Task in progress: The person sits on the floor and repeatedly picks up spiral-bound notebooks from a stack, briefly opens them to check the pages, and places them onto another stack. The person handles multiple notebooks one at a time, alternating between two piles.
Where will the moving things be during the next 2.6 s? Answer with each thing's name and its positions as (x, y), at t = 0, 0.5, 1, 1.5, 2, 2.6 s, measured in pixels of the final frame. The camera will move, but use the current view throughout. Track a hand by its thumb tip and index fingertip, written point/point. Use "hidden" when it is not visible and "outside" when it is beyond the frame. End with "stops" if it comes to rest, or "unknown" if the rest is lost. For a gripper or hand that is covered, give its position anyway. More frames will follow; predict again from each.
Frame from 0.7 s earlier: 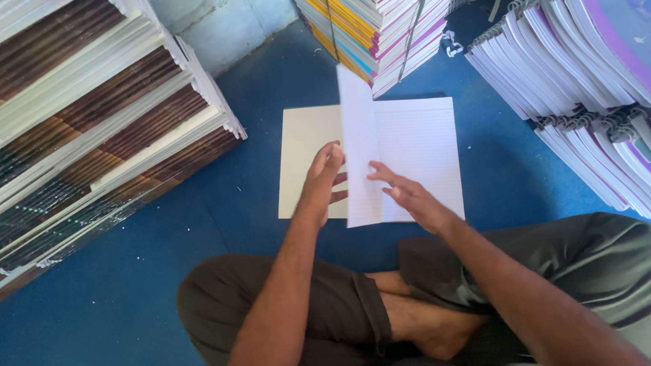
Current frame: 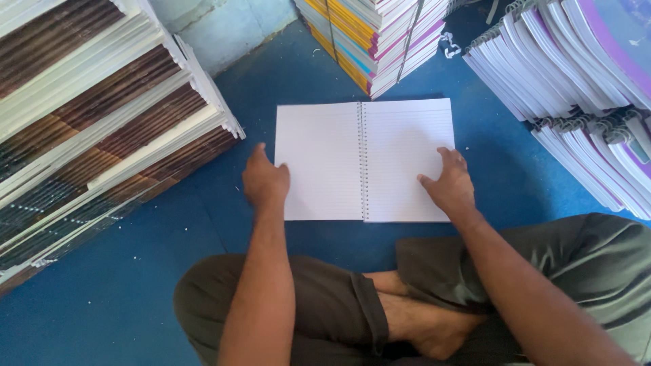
left hand: (285, 166)/(264, 146) (349, 198)/(335, 157) (353, 212)/(343, 171) (351, 212)/(343, 172) (358, 191)/(346, 159) (342, 157)/(322, 128)
right hand: (418, 178)/(441, 148) (407, 187)/(441, 144) (407, 185)/(437, 144) (406, 185)/(428, 142) (421, 162)/(443, 145) (371, 225)/(356, 196)

